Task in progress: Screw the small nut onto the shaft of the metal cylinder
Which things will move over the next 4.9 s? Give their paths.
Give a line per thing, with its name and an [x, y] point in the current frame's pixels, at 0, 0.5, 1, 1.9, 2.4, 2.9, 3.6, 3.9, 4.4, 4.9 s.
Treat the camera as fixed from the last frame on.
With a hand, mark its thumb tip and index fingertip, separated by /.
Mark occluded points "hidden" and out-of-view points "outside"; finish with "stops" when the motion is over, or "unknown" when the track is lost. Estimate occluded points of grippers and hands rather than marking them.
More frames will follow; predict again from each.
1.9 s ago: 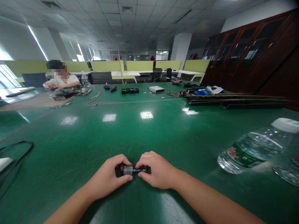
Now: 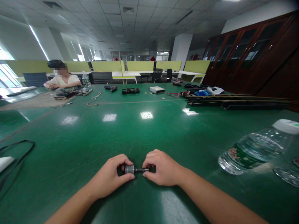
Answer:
small black coiled spring-like nut: [148, 169] [154, 166] [142, 169] [144, 165] [144, 165] [144, 166] [147, 167] [152, 164] [158, 160] [148, 166]
left hand: [133, 176]/[132, 170] [133, 175]/[132, 170] [132, 174]/[131, 169] [134, 171]/[133, 166] [134, 170]/[134, 166] [135, 171]/[134, 166] [134, 171]/[134, 166] [134, 170]/[134, 166] [135, 170]/[134, 166] [134, 172]/[134, 166]
right hand: [146, 175]/[145, 171] [151, 170]/[150, 168] [143, 175]/[138, 168] [142, 170]/[139, 166] [140, 171]/[138, 166] [142, 171]/[139, 167] [144, 172]/[142, 167] [149, 169]/[148, 166] [157, 163]/[155, 163] [146, 170]/[143, 164]

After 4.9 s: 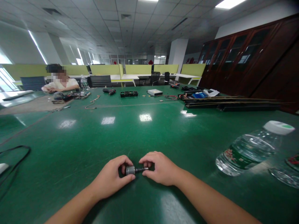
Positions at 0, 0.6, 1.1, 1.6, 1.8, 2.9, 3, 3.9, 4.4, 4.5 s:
small black coiled spring-like nut: [146, 169] [142, 169] [143, 171] [144, 172] [144, 171] [155, 166] [155, 165] [144, 170] stops
right hand: [145, 173]/[141, 168] [139, 175]/[137, 172] [140, 176]/[138, 172] [143, 176]/[140, 174] [144, 177]/[141, 174] [153, 171]/[152, 169] [154, 170]/[153, 168] [142, 176]/[139, 172] [140, 177]/[137, 174] [141, 177]/[137, 174]

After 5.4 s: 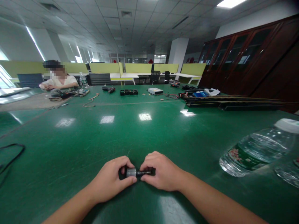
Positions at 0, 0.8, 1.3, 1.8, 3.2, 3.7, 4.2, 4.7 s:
small black coiled spring-like nut: [146, 172] [152, 171] [158, 168] [145, 174] [145, 175] [147, 174] [151, 172] [158, 168]
right hand: [143, 180]/[142, 175] [149, 177]/[148, 174] [155, 173]/[153, 171] [143, 181]/[138, 173] [144, 180]/[140, 177] [145, 181]/[143, 177] [149, 178]/[147, 175] [156, 171]/[156, 169]

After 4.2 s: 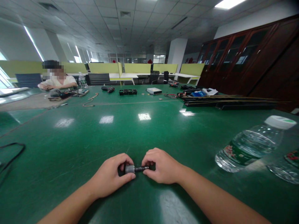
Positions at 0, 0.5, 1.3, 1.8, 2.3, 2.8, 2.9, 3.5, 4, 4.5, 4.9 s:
small black coiled spring-like nut: [148, 167] [155, 163] [146, 166] [144, 167] [144, 167] [143, 168] [143, 168] [145, 168] [149, 167] [155, 164] [147, 167]
left hand: [133, 175]/[133, 169] [134, 174]/[133, 169] [132, 175]/[132, 166] [134, 169]/[134, 167] [134, 175]/[132, 167] stops
right hand: [146, 173]/[144, 170] [154, 166]/[153, 164] [144, 169]/[141, 169] [142, 171]/[138, 168] [142, 172]/[137, 168] [141, 172]/[137, 169] [141, 172]/[138, 169] [142, 175]/[141, 170] [147, 172]/[147, 169] [154, 168]/[153, 166] [146, 173]/[141, 166]

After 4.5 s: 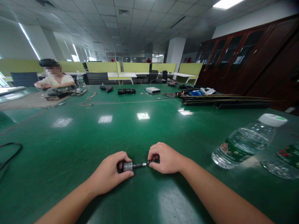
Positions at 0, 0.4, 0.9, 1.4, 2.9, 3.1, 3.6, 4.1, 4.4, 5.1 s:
small black coiled spring-like nut: [153, 161] [145, 165] [143, 165] [141, 165] [143, 166] [143, 166] [144, 166] [152, 162] [154, 163] [143, 166]
right hand: [152, 165]/[150, 164] [143, 170]/[139, 164] [141, 168]/[138, 167] [140, 171]/[135, 167] [141, 172]/[139, 168] [140, 172]/[139, 168] [141, 171]/[140, 167] [150, 168]/[148, 165] [152, 168]/[150, 165] [140, 171]/[137, 168]

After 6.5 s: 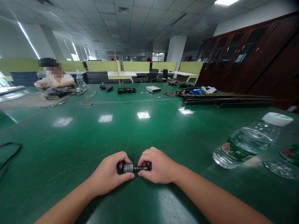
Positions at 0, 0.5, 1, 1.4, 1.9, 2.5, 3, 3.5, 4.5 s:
small black coiled spring-like nut: [143, 168] [145, 167] [147, 166] [149, 166] [154, 161] [142, 166] [142, 167] [141, 167] [149, 165]
right hand: [140, 174]/[140, 170] [142, 174]/[143, 170] [144, 173]/[144, 170] [145, 172]/[146, 168] [152, 166]/[150, 164] [142, 171]/[136, 167] [141, 172]/[136, 169] [139, 173]/[135, 169] [145, 172]/[146, 168]

